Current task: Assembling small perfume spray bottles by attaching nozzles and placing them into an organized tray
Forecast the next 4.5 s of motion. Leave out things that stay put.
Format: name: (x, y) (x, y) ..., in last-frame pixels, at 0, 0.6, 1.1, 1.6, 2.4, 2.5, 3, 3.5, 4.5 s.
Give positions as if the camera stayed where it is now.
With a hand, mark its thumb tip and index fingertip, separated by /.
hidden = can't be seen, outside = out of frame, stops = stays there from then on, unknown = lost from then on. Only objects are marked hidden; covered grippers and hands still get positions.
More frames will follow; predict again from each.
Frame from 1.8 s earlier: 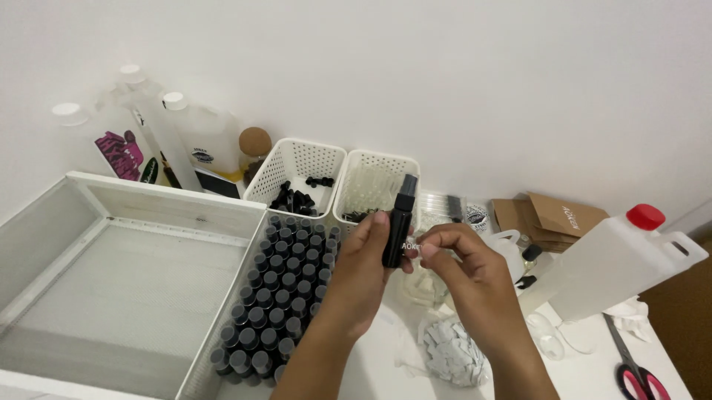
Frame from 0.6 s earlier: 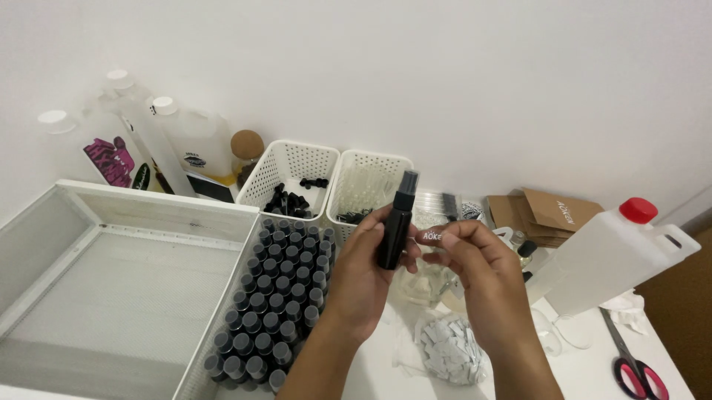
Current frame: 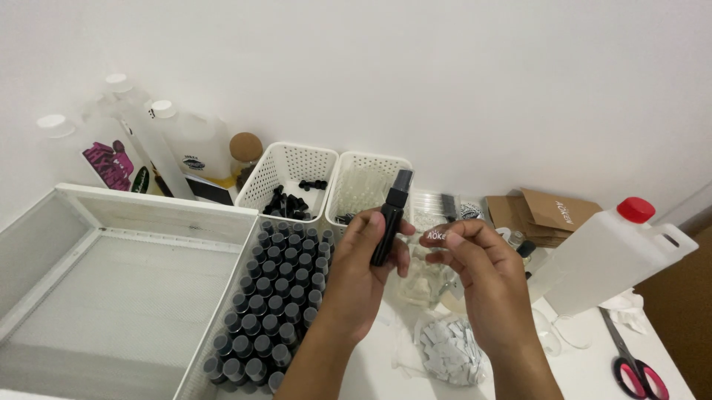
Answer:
small black spray bottle: (390, 219) (395, 221) (393, 222) (404, 220) stops
clear AOKEN label sticker: (436, 236) (425, 239) (414, 237) (403, 240) (404, 241) (405, 240) (406, 239) (407, 239) hidden
left hand: (379, 218)/(389, 223) (375, 216)/(400, 210) (368, 225)/(398, 210) (392, 243)/(414, 207) (394, 242)/(415, 207) (394, 242)/(413, 206) (395, 241)/(414, 206) (397, 241)/(414, 207) (402, 240)/(414, 206)
right hand: (454, 237)/(445, 242) (441, 240)/(434, 244) (427, 239)/(421, 245) (416, 244)/(411, 252) (418, 244)/(411, 250) (419, 243)/(413, 250) (419, 242)/(413, 248) (419, 241)/(413, 247) (413, 242)/(417, 229)

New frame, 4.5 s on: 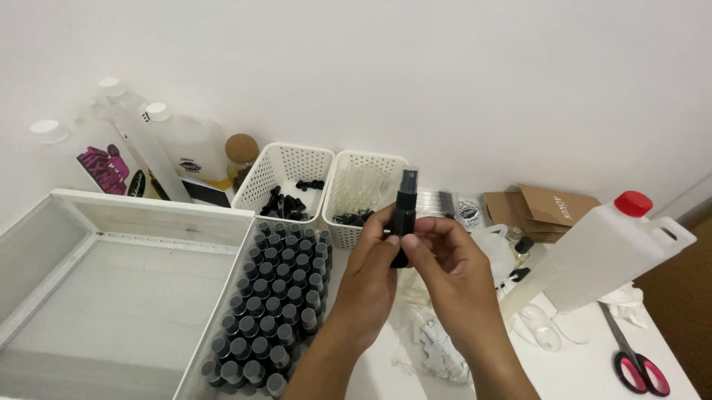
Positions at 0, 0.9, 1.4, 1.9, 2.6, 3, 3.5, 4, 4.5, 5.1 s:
small black spray bottle: (404, 219) (415, 217) (415, 220) (415, 219) (420, 224) (408, 221) (405, 223) (406, 226) (406, 225) (289, 237)
left hand: (398, 239)/(410, 205) (405, 236)/(417, 202) (410, 240)/(422, 209) (424, 244)/(436, 217) (415, 250)/(415, 205) (403, 245)/(410, 204) (397, 241)/(422, 215) (402, 246)/(418, 217) (398, 241)/(420, 215) (307, 256)/(290, 234)
right hand: (409, 241)/(413, 228) (417, 243)/(418, 240) (423, 245)/(426, 237) (431, 241)/(430, 238) (431, 250)/(436, 240) (432, 242)/(422, 236) (416, 242)/(422, 239) (421, 245)/(427, 249) (430, 235)/(414, 234) (471, 256)/(450, 236)

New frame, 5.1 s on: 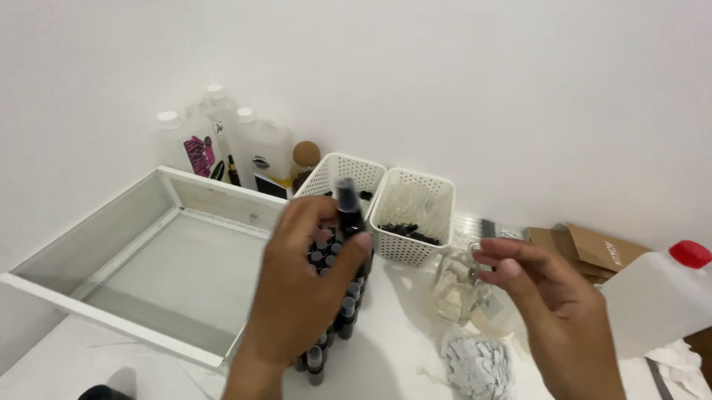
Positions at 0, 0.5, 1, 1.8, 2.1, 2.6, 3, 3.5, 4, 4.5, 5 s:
small black spray bottle: (352, 220) (193, 226) (173, 207) (170, 204) (167, 199) (167, 199) (169, 201) (173, 201) (179, 202) stops
left hand: (364, 237)/(352, 218) (195, 232)/(185, 224) (167, 211)/(161, 198) (161, 201)/(149, 200) (170, 209)/(153, 201) (169, 190)/(155, 187) (165, 190)/(158, 192) (227, 165)/(212, 154) (416, 357)/(420, 349) (434, 357)/(434, 343) (436, 278)/(447, 278)
right hand: (507, 264)/(489, 246) (557, 279)/(543, 254) (540, 274)/(528, 252) (536, 274)/(525, 257) (548, 285)/(536, 262) (556, 278)/(535, 257) (551, 274)/(534, 254) (556, 269)/(542, 252) (536, 281)/(525, 262) (549, 283)/(538, 262) (494, 276)/(485, 260)

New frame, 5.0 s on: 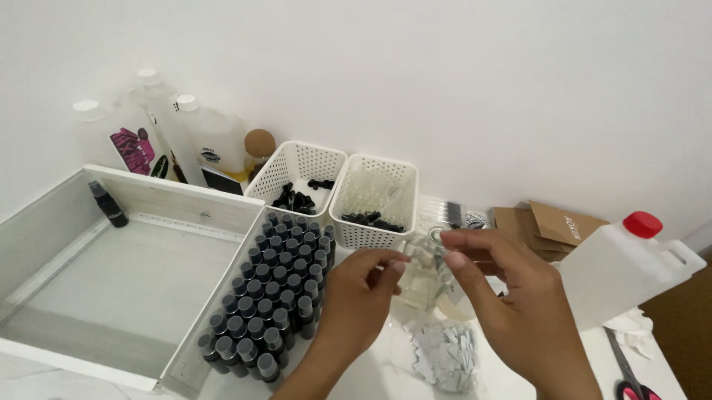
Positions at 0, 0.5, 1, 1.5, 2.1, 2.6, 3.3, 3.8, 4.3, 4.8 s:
clear AOKEN label sticker: (405, 264) (395, 239) (410, 233) (407, 231) (408, 232) (404, 235) stops
left hand: (399, 265)/(410, 264) (391, 237)/(403, 231) (402, 236)/(405, 231) (398, 235)/(400, 228) (398, 236)/(407, 231) (398, 236)/(406, 233) (397, 238)/(405, 238) (395, 236)/(403, 235) stops
right hand: (453, 259)/(444, 243) (405, 249)/(402, 251) (421, 238)/(414, 236) (414, 240)/(410, 236) (414, 237)/(410, 240) (412, 238)/(409, 238) (412, 240)/(408, 241) (412, 240)/(407, 241) (413, 241)/(409, 242) (408, 246)/(406, 244)

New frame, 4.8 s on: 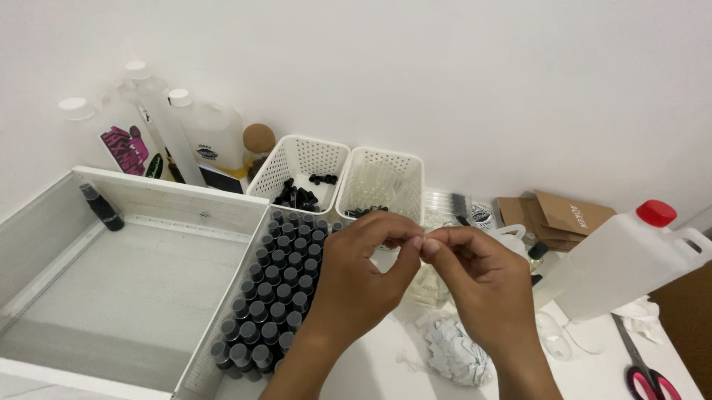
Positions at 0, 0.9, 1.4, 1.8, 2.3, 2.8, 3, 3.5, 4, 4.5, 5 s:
small black spray bottle: hidden hidden hidden hidden hidden hidden hidden hidden (337, 295) (391, 233) (390, 211)
clear AOKEN label sticker: (425, 237) (383, 222) (380, 223) (385, 223) (402, 233) (424, 232) (433, 235) (451, 231) (447, 226) (414, 228) (424, 228)
left hand: (419, 238)/(423, 239) (367, 223)/(370, 232) (362, 220)/(365, 229) (365, 219)/(370, 228) (396, 229)/(397, 240) (408, 243)/(433, 235) (401, 242)/(406, 218) (299, 300)/(311, 305) (329, 288)/(332, 281) (362, 211)/(367, 182) (386, 212)/(372, 192)
right hand: (429, 245)/(426, 243) (401, 313)/(404, 331) (408, 309)/(400, 323) (397, 259)/(396, 257) (408, 247)/(404, 235) (433, 236)/(434, 233) (441, 235)/(441, 234) (464, 233)/(463, 229) (459, 230)/(454, 226) (425, 237)/(421, 235) (437, 239)/(436, 238)

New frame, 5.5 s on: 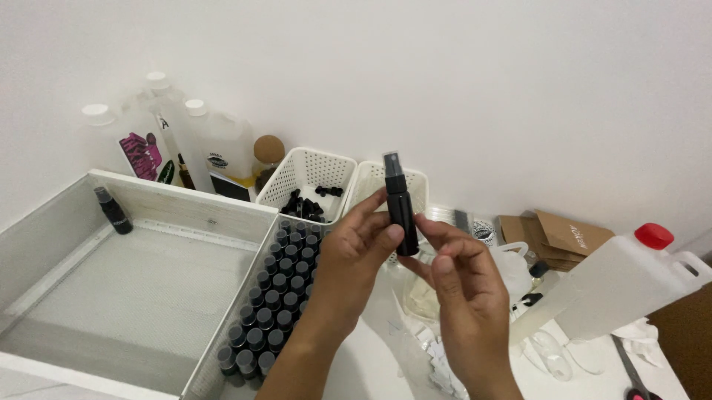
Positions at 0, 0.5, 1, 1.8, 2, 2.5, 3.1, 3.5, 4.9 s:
small black spray bottle: (400, 207) (423, 208) (432, 217) (430, 215) (436, 217) (441, 219) stops
clear AOKEN label sticker: (428, 249) (440, 241) (440, 241) (439, 250) (439, 244) stops
left hand: (403, 229)/(390, 186) (414, 233)/(414, 206) (425, 240)/(422, 215) (419, 238)/(422, 213) (426, 242)/(426, 215) (428, 247)/(429, 218) stops
right hand: (444, 259)/(440, 259) (458, 244)/(447, 247) (460, 244)/(448, 241) (460, 250)/(451, 253) (458, 247)/(449, 240) stops

